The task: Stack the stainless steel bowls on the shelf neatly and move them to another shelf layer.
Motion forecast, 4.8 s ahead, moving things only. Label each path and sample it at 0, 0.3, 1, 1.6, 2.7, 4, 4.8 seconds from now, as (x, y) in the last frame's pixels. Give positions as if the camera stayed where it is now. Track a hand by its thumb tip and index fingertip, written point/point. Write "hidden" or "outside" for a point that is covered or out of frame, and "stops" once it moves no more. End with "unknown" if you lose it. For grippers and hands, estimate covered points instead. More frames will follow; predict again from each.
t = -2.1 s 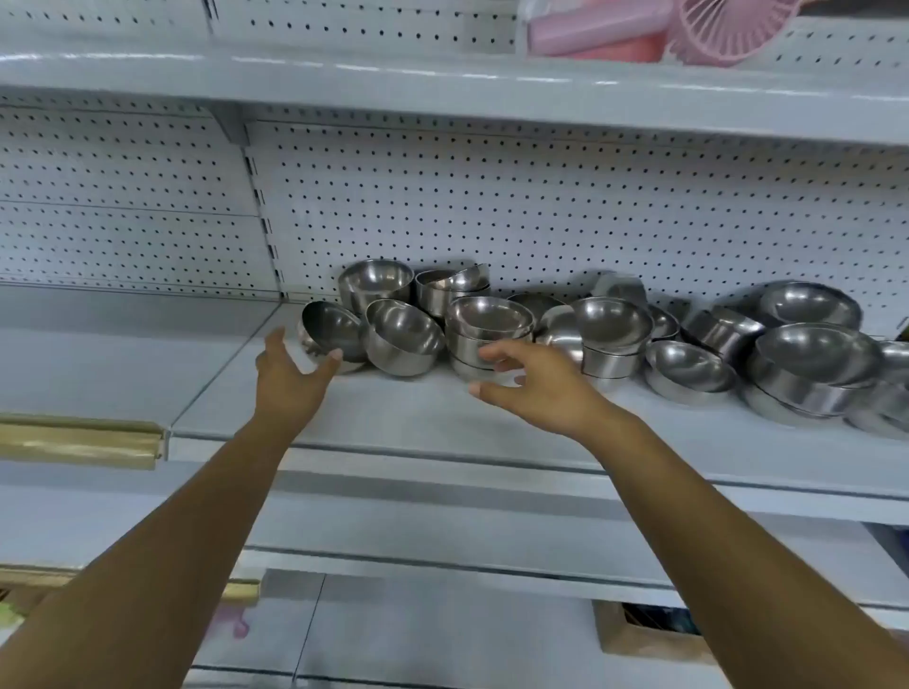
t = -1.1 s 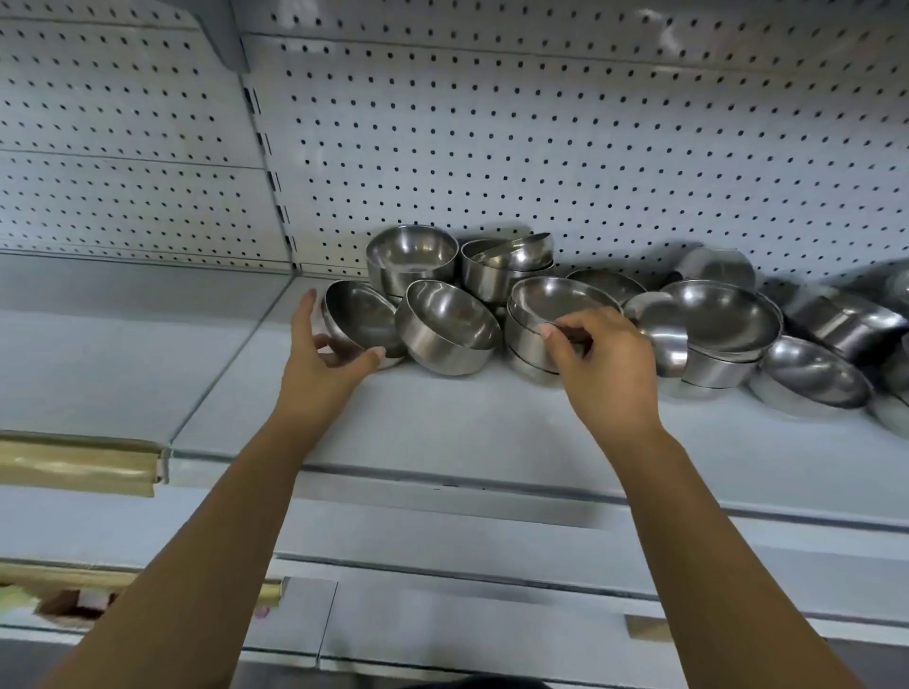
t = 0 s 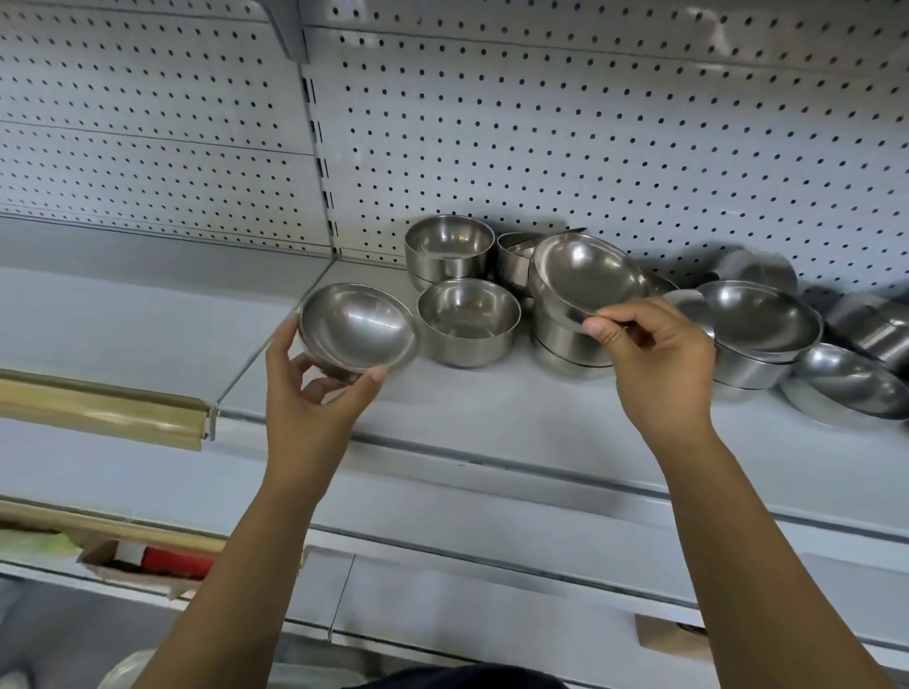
small steel bowl: (358, 331) (390, 374) (368, 408) (409, 423) (574, 458) (613, 468) (601, 469)
small steel bowl: (585, 280) (552, 292) (412, 355) (404, 370) (597, 404) (611, 406) (601, 405)
small steel bowl: (692, 310) (692, 310) (692, 310) (692, 310) (692, 310) (694, 333) (722, 334)
left hand: (383, 379)/(310, 318) (407, 422)/(346, 350) (394, 428)/(357, 362) (384, 414)/(343, 352) (592, 473)/(540, 362) (601, 479)/(575, 366) (584, 474)/(570, 366)
right hand: (588, 323)/(591, 319) (560, 346)/(568, 343) (452, 392)/(447, 388) (448, 405)/(459, 356) (635, 455)/(644, 414) (691, 374)/(698, 273) (699, 358)/(768, 280)

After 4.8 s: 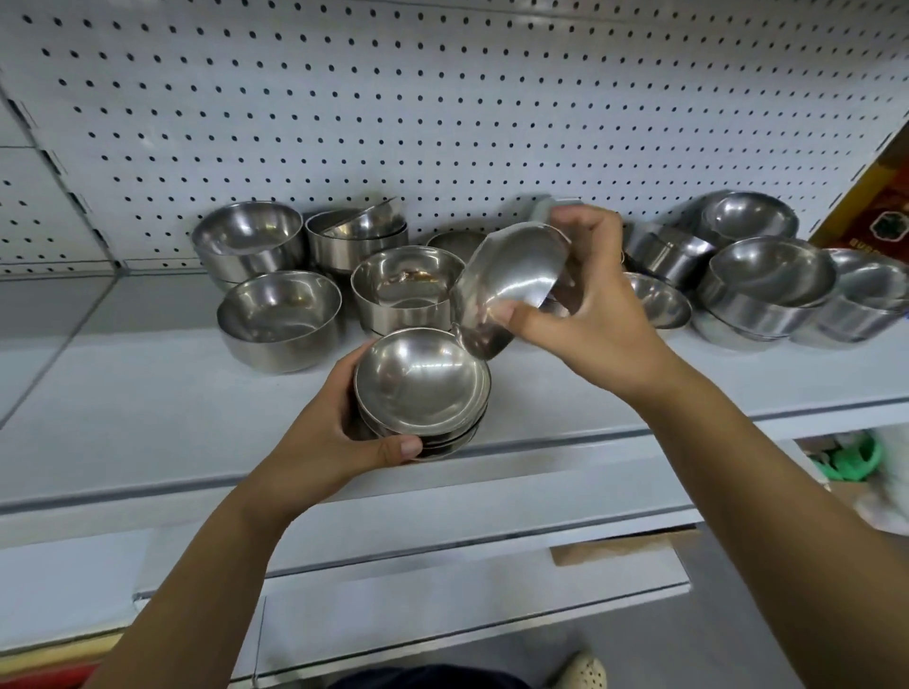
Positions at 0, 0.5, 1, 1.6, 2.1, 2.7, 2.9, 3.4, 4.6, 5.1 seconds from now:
small steel bowl: (433, 446) (434, 449) (436, 449) (421, 450) (435, 447) (444, 446) (445, 445) (434, 448) (417, 453) (531, 424)
small steel bowl: (422, 382) (404, 410) (432, 435) (421, 437) (432, 437) (440, 435) (441, 434) (433, 437) (424, 442) (533, 414)
small steel bowl: (508, 287) (428, 340) (408, 372) (422, 368) (423, 367) (426, 366) (426, 365) (426, 368) (429, 427) (537, 399)
small steel bowl: (552, 262) (552, 262) (552, 262) (552, 262) (552, 262) (555, 263) (558, 260) (505, 260) (431, 357) (539, 333)
left hand: (419, 456)/(393, 347) (422, 447)/(392, 352) (419, 448)/(393, 357) (384, 407)/(373, 346) (419, 446)/(378, 339) (430, 451)/(387, 339) (430, 450)/(386, 339) (424, 443)/(388, 340) (402, 409)/(378, 338) (520, 397)/(484, 323)
right hand: (489, 317)/(539, 227) (404, 392)/(379, 278) (384, 412)/(362, 326) (447, 437)/(465, 332) (537, 303)/(557, 276) (539, 293)/(593, 242) (547, 281)/(592, 238) (497, 312)/(550, 234) (432, 464)/(469, 348) (550, 423)/(562, 338)

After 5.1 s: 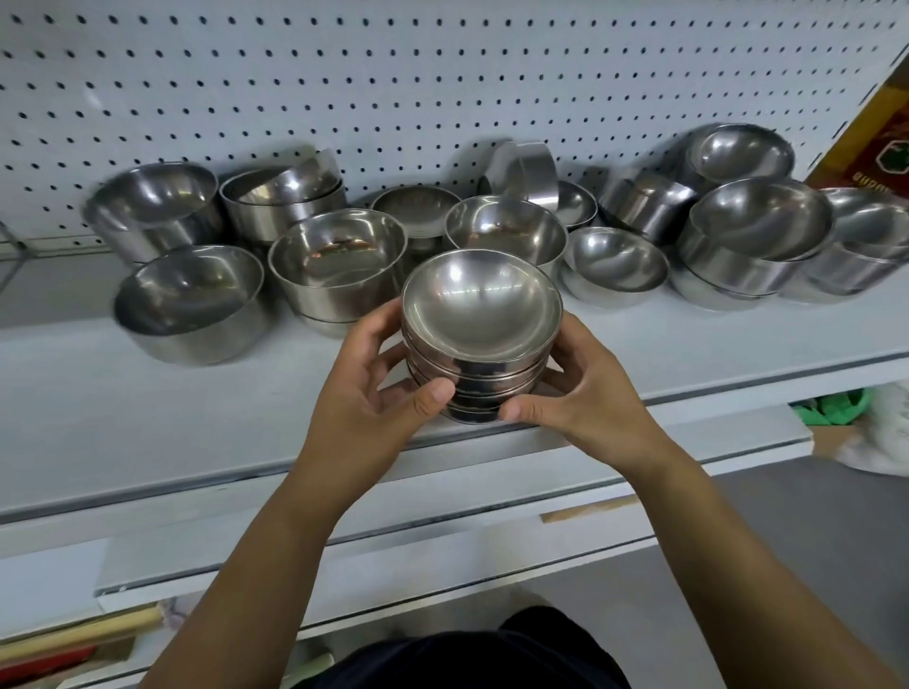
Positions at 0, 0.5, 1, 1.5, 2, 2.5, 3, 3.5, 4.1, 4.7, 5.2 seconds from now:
small steel bowl: (474, 415) (527, 403) (527, 406) (532, 403) (521, 407) (521, 409) (523, 408) (515, 410) (491, 416) (655, 490) outside
small steel bowl: (476, 403) (527, 388) (523, 391) (528, 389) (513, 394) (515, 394) (518, 395) (512, 397) (492, 402) (661, 476) outside
small steel bowl: (479, 388) (522, 372) (517, 377) (520, 373) (503, 377) (508, 378) (513, 378) (507, 381) (492, 387) (668, 461) outside
small steel bowl: (481, 310) (494, 305) (492, 309) (498, 306) (483, 347) (495, 364) (498, 364) (506, 361) (499, 369) (691, 445) outside
small steel bowl: (614, 266) (614, 266) (627, 260) (676, 240) (551, 250) (512, 288) (521, 285) (498, 287) (498, 289) (742, 358) outside
left hand: (456, 389)/(416, 302) (530, 361)/(427, 301) (522, 356)/(423, 305) (524, 361)/(430, 301) (477, 345)/(421, 301) (476, 346)/(419, 300) (478, 343)/(426, 299) (489, 352)/(414, 296) (486, 368)/(434, 272) (683, 436)/(665, 318) outside
right hand: (496, 413)/(514, 312) (591, 323)/(649, 290) (583, 279)/(647, 256) (648, 275)/(677, 230) (570, 318)/(547, 203) (555, 353)/(524, 231) (555, 357)/(555, 226) (562, 410)/(568, 275) (504, 440)/(523, 337) (673, 515)/(734, 412) outside

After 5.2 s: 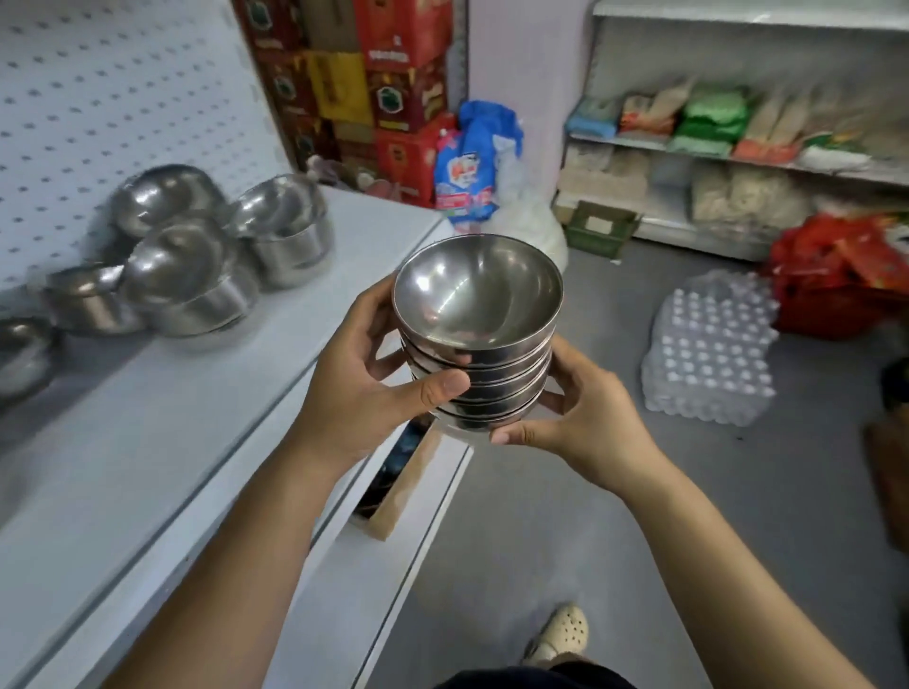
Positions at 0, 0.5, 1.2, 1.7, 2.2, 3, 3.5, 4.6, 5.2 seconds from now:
small steel bowl: (479, 425) (670, 292) (684, 132) (693, 110) (713, 64) (666, 7) outside outside outside
small steel bowl: (479, 412) (678, 277) (690, 117) (698, 97) (718, 52) outside outside outside outside
small steel bowl: (481, 395) (691, 259) (698, 102) (704, 84) (723, 39) outside outside outside outside
small steel bowl: (486, 376) (700, 242) (705, 88) (709, 73) (727, 29) outside outside outside outside
small steel bowl: (477, 298) (705, 177) (718, 44) (722, 40) (734, 0) outside outside outside outside
left hand: (466, 377)/(418, 285) (716, 214)/(663, 160) (712, 51)/(688, 36) (709, 44)/(702, 29) (726, 5)/outside outside outside outside outside
right hand: (494, 438)/(514, 332) (699, 291)/(715, 223) (696, 131)/(720, 91) (707, 97)/(724, 71) (726, 56)/(737, 40) (672, 1)/outside outside outside outside

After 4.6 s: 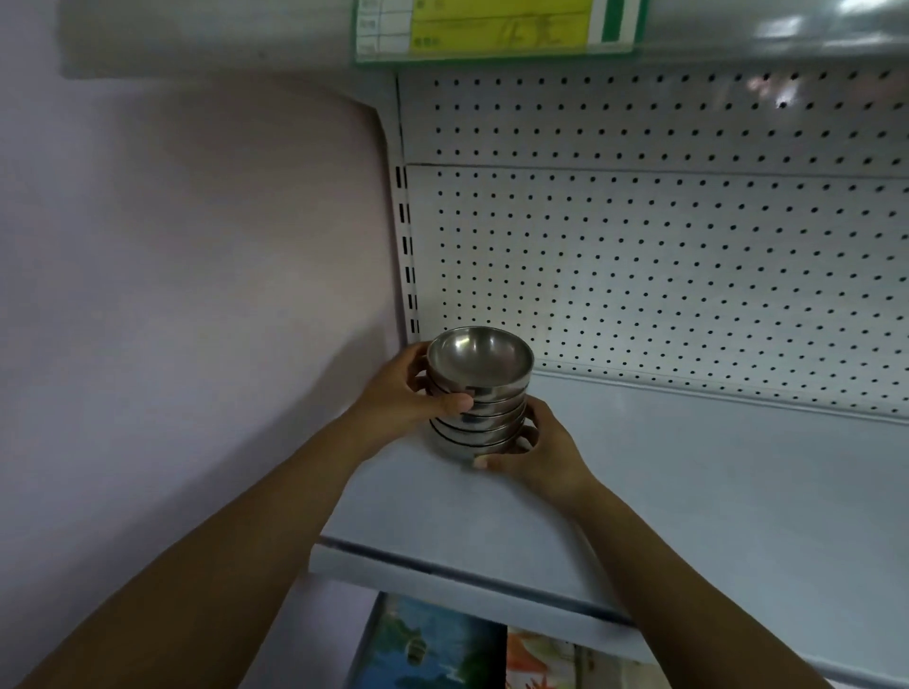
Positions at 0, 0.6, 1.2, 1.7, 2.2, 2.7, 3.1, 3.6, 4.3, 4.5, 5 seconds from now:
small steel bowl: (470, 449) (440, 393) (448, 383) (448, 383) hidden hidden hidden hidden hidden hidden hidden
small steel bowl: (473, 436) (442, 381) (448, 369) (448, 369) hidden hidden hidden hidden hidden hidden hidden
small steel bowl: (477, 423) (445, 368) (448, 357) (448, 357) hidden hidden hidden hidden hidden hidden hidden
small steel bowl: (483, 408) (447, 354) (448, 343) (448, 343) hidden hidden hidden hidden hidden hidden hidden
small steel bowl: (480, 361) (446, 317) (445, 313) (445, 313) hidden hidden hidden hidden hidden hidden hidden
left hand: (469, 407)/(451, 352) (426, 355)/(410, 309) (416, 384)/(388, 353) outside/(422, 628) outside unknown
right hand: (477, 466)/(508, 401) (443, 408)/(469, 364) (472, 413)/(497, 379) (578, 625)/(551, 542) outside unknown

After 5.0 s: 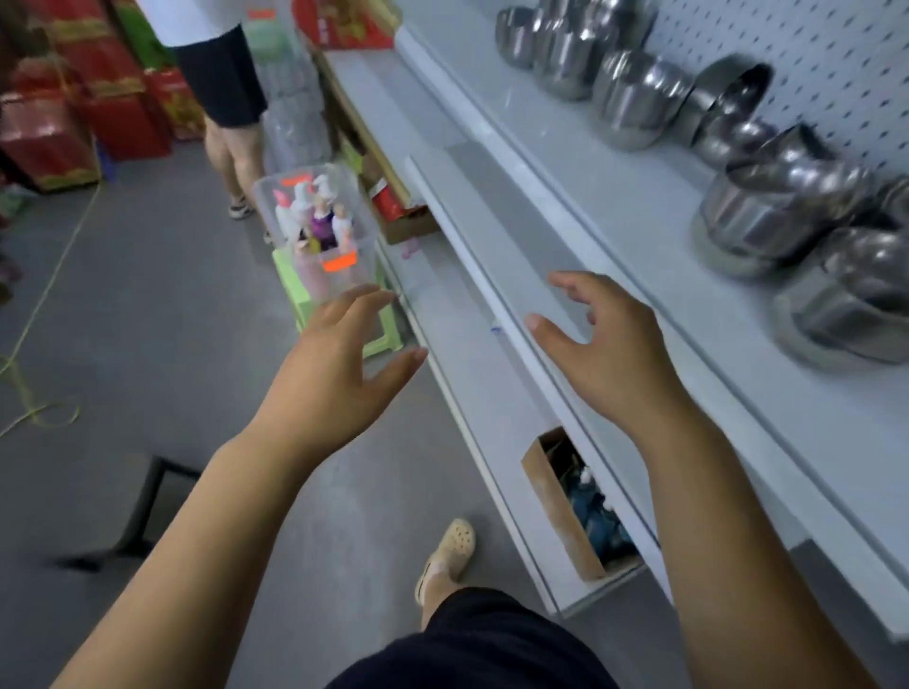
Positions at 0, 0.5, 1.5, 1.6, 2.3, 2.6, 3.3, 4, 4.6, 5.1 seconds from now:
deep straight-sided steel bowl: (571, 54) (571, 54) (565, 28) (565, 30) (541, 38) (528, 71) (526, 85) (501, 97) (514, 102) (517, 104)
deep straight-sided steel bowl: (641, 92) (641, 92) (636, 90) (635, 86) (637, 91) (633, 88) (589, 40) (542, 68) (547, 73) (549, 76)
left hand: (419, 351)/(391, 295) (525, 146)/(510, 112) (548, 53)/(555, 16) (549, 57)/(555, 22) (505, 61)/(516, 37) (491, 88)/(507, 66) (490, 93)/(519, 54) (494, 58)/(523, 66) (511, 79)/(543, 38) (510, 92)/(546, 40)
right hand: (534, 313)/(548, 272) (590, 166)/(625, 138) (579, 87)/(663, 88) (583, 77)/(667, 81) (588, 86)/(649, 87) (590, 82)/(642, 88) (537, 53)/(597, 39) (497, 67)/(564, 47) (691, 64)/(709, 93) (704, 82)/(713, 91)

